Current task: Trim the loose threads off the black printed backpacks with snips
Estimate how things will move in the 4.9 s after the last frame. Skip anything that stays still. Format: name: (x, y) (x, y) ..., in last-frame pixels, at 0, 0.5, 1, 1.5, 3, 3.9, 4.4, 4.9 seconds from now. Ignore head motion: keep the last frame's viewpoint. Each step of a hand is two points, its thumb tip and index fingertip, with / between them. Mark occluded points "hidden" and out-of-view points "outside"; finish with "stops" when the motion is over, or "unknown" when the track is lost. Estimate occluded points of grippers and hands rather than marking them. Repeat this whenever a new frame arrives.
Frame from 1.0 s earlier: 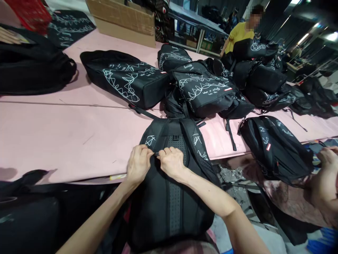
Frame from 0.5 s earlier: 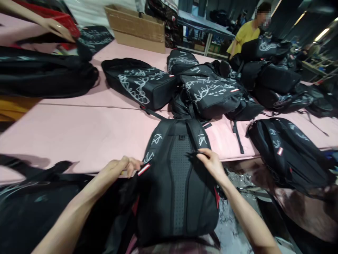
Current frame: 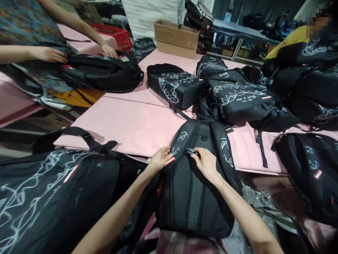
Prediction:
black backpack with white scribble print: (196, 178) (194, 177) (189, 187) (185, 163) (184, 169) hidden hidden (194, 167)
small black thread snips: (191, 152) (191, 156) (227, 166) (228, 123) hidden hidden hidden (202, 163)
left hand: (174, 154)/(172, 148) (171, 154)/(172, 151) (160, 167)/(164, 162) (155, 120)/(154, 118) (149, 130)/(158, 138) unknown
right hand: (193, 155)/(193, 150) (194, 156)/(194, 154) (220, 166)/(227, 154) (218, 122)/(216, 119) (224, 126)/(221, 130) unknown

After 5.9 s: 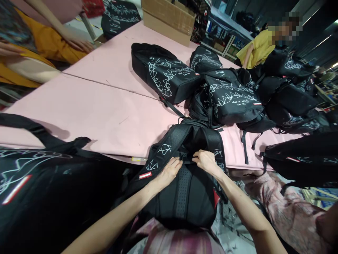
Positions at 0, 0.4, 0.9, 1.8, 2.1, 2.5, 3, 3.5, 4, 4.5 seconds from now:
left hand: (177, 166)/(184, 163) (177, 166)/(184, 163) (179, 164)/(184, 161) (188, 153)/(188, 153) (185, 152)/(185, 153) (184, 150)/(185, 153) (185, 149)/(186, 152) (182, 176)/(179, 177) (181, 175)/(180, 176) (182, 171)/(180, 173)
right hand: (193, 158)/(193, 156) (192, 158)/(192, 158) (191, 155)/(190, 156) (199, 160)/(198, 158) (198, 165)/(197, 162) (192, 156)/(194, 157) (190, 155)/(192, 156) (197, 163)/(197, 160) (192, 157)/(193, 159) (191, 155)/(192, 156)

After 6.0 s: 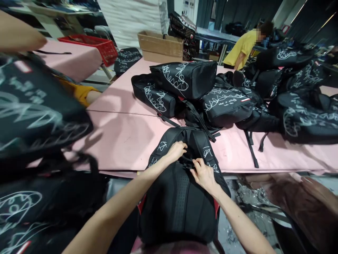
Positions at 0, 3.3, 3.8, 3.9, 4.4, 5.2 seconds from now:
black backpack with white scribble print: (181, 189) hidden hidden hidden (186, 194) (186, 186)
small black thread snips: hidden (224, 147) (237, 154) (240, 159) (249, 206) (221, 205)
right hand: (192, 169)/(192, 160) (227, 151)/(224, 149) (238, 150)/(231, 151) (240, 156)/(232, 156) (243, 201)/(239, 197) (220, 207)/(215, 198)

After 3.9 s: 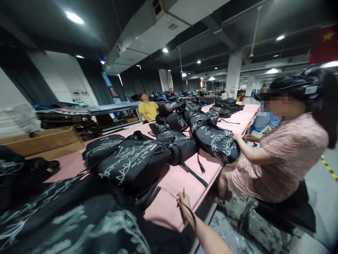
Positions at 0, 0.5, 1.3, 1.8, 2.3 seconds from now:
small black thread snips: (183, 193) (210, 236) outside outside (183, 205)
right hand: (180, 191)/(177, 197) (202, 241)/(202, 237) outside outside (183, 209)/(181, 207)

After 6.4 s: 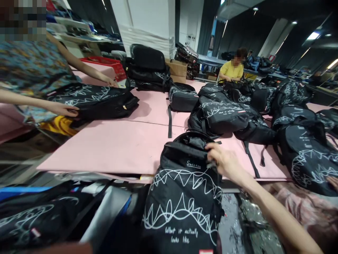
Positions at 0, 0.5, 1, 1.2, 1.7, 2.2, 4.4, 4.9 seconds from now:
small black thread snips: hidden outside (227, 211) (233, 208) (231, 209) (230, 211) hidden hidden
right hand: (214, 161)/(205, 160) (201, 252)/(187, 253) (222, 212)/(223, 209) (223, 205)/(227, 201) (222, 204)/(220, 204) (222, 206)/(220, 205) unknown

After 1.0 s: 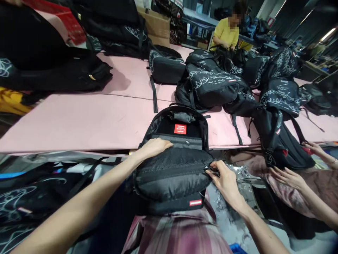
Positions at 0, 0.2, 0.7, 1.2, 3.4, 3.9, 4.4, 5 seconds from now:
left hand: (172, 145)/(171, 148) (183, 156)/(186, 152) (206, 168)/(201, 164) (133, 161)/(135, 169) (194, 142)/(193, 140) (206, 148)/(205, 145) (187, 144)/(181, 144) (156, 146)/(155, 146)
right hand: (209, 172)/(210, 169) (210, 166)/(214, 163) (209, 165)/(207, 166) (209, 167)/(207, 167) unknown

